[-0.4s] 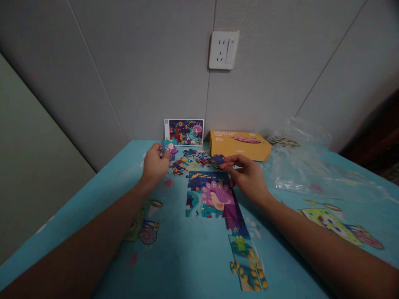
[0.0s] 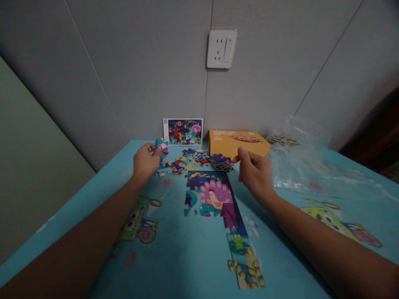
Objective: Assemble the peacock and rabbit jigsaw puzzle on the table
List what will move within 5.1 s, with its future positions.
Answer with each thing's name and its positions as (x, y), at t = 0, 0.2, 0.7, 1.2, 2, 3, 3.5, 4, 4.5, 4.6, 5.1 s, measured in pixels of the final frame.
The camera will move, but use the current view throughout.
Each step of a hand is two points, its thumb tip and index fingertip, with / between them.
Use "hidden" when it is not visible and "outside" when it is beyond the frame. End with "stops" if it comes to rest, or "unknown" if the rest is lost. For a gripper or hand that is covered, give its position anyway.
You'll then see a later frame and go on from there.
orange and blue puzzle piece: hidden hidden (180, 165) (186, 152) (203, 167) (205, 166) (204, 171) (169, 158) (169, 158) hidden hidden
left hand: (160, 149)/(158, 147) (163, 154)/(160, 154) (186, 170)/(184, 161) (180, 152)/(183, 151) (195, 163)/(202, 157) (203, 172)/(199, 165) (205, 177)/(199, 179) (169, 155)/(163, 151) (168, 158)/(164, 158) (169, 157)/(167, 154) (189, 155)/(188, 146)
right hand: (230, 153)/(231, 163) (231, 154)/(229, 169) (226, 159)/(226, 175) (217, 163)/(217, 177) (209, 177)/(215, 167) (213, 170)/(224, 172) (207, 179)/(215, 183) (217, 166)/(222, 180) (217, 166)/(223, 181) stops

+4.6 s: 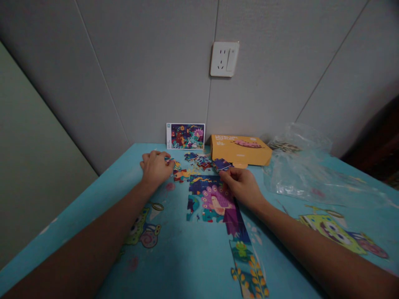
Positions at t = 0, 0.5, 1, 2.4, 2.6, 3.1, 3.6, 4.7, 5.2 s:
dark blue puzzle piece: (221, 163) (221, 163) (221, 163) (221, 163) (221, 163) (221, 163) (221, 163) (212, 165) (212, 164)
blue puzzle piece: hidden (191, 155) (207, 174) (193, 154) (179, 153) (176, 165) hidden hidden hidden
dark purple patterned puzzle piece: hidden hidden hidden (207, 170) (207, 170) (207, 171) (190, 161) hidden hidden
left hand: (172, 161)/(169, 158) (191, 159)/(190, 151) (202, 183)/(205, 162) (188, 162)/(184, 148) (177, 159)/(175, 151) (181, 166)/(181, 164) (182, 162)/(185, 157) (193, 179)/(197, 170) (196, 185)/(200, 163)
right hand: (219, 172)/(225, 186) (221, 172)/(228, 185) (215, 174)/(215, 188) (215, 175)/(218, 189) (215, 175)/(219, 188) (214, 176)/(218, 189) (214, 175)/(216, 185) (221, 172)/(220, 167) (224, 169)/(224, 170)

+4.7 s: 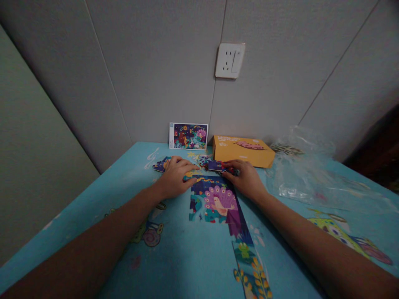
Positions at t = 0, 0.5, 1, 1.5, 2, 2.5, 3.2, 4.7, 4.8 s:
left hand: (196, 179)/(199, 170) (199, 185)/(202, 163) (211, 190)/(212, 164) (200, 172)/(197, 159) (208, 183)/(213, 166) (192, 171)/(189, 160) (193, 173)/(188, 162) (195, 174)/(200, 171) (191, 168)/(192, 168)
right hand: (223, 172)/(223, 168) (227, 170)/(226, 171) (229, 167)/(225, 167) (223, 174)/(224, 168) (215, 178)/(215, 165) (224, 171)/(224, 166) (218, 176)/(218, 174) (217, 180)/(213, 176) (218, 179)/(214, 176)

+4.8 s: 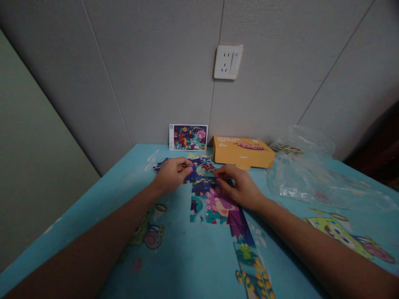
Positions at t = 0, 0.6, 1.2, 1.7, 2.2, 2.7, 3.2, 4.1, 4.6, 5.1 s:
purple and blue puzzle piece: (192, 173) (187, 178) (185, 179) (185, 207) (184, 166) hidden hidden hidden hidden hidden
teal patterned puzzle piece: hidden hidden hidden hidden hidden hidden hidden (223, 171) (214, 176) hidden
left hand: (192, 169)/(193, 169) (189, 172)/(184, 178) (187, 172)/(178, 178) (190, 201)/(180, 200) (182, 161)/(177, 169) (201, 178)/(201, 164) (182, 161)/(183, 162) (209, 219)/(212, 184) (210, 181)/(210, 178) (211, 193)/(207, 178)
right hand: (219, 180)/(215, 177) (218, 181)/(214, 182) (219, 183)/(214, 185) (220, 184)/(214, 186) (225, 173)/(229, 165) (223, 170)/(225, 174) (224, 176)/(226, 165) (226, 178)/(227, 162) (217, 185)/(215, 161) (224, 179)/(223, 173)

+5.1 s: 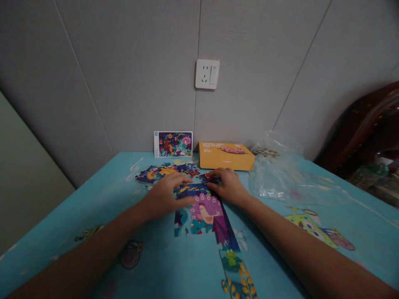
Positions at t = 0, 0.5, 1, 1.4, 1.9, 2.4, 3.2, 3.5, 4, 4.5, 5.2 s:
red patterned puzzle piece: hidden (213, 165) (174, 164) hidden hidden hidden hidden hidden hidden hidden hidden
light blue rabbit puzzle piece: hidden hidden hidden hidden (209, 176) (210, 175) (206, 180) (197, 181) (193, 211) (190, 212) (178, 244)
left hand: (194, 200)/(191, 184) (194, 223)/(202, 184) (183, 182)/(179, 168) (192, 199)/(196, 174) (181, 187)/(179, 173) (191, 234)/(204, 205) (190, 223)/(200, 197) (189, 185)/(187, 185) (192, 207)/(192, 197) (188, 211)/(193, 199) (179, 236)/(182, 223)
right hand: (209, 184)/(208, 178) (219, 164)/(216, 168) (209, 187)/(210, 172) (201, 189)/(200, 170) (214, 179)/(217, 176) (219, 177)/(216, 173) (213, 178)/(210, 175) (207, 181)/(205, 178) (197, 205)/(196, 202) (198, 196)/(196, 192) (196, 199)/(195, 198)

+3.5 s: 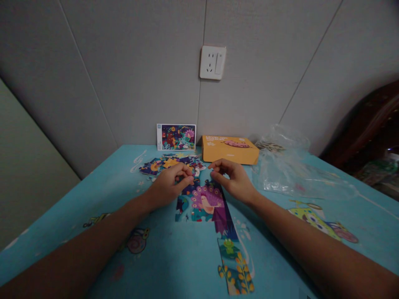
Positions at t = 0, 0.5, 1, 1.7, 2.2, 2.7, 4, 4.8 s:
light blue rabbit puzzle piece: (201, 174) (197, 202) (194, 203) (183, 233) (183, 236) stops
left hand: (193, 178)/(191, 177) (197, 198)/(196, 189) (193, 203)/(197, 191) (184, 225)/(186, 214) (185, 221)/(183, 216) (185, 225)/(188, 218) (182, 222)/(189, 217) (182, 223)/(187, 223)
right hand: (211, 174)/(209, 171) (201, 196)/(200, 194) (202, 188)/(200, 184) (200, 191)/(199, 190) (200, 194)/(199, 193) stops

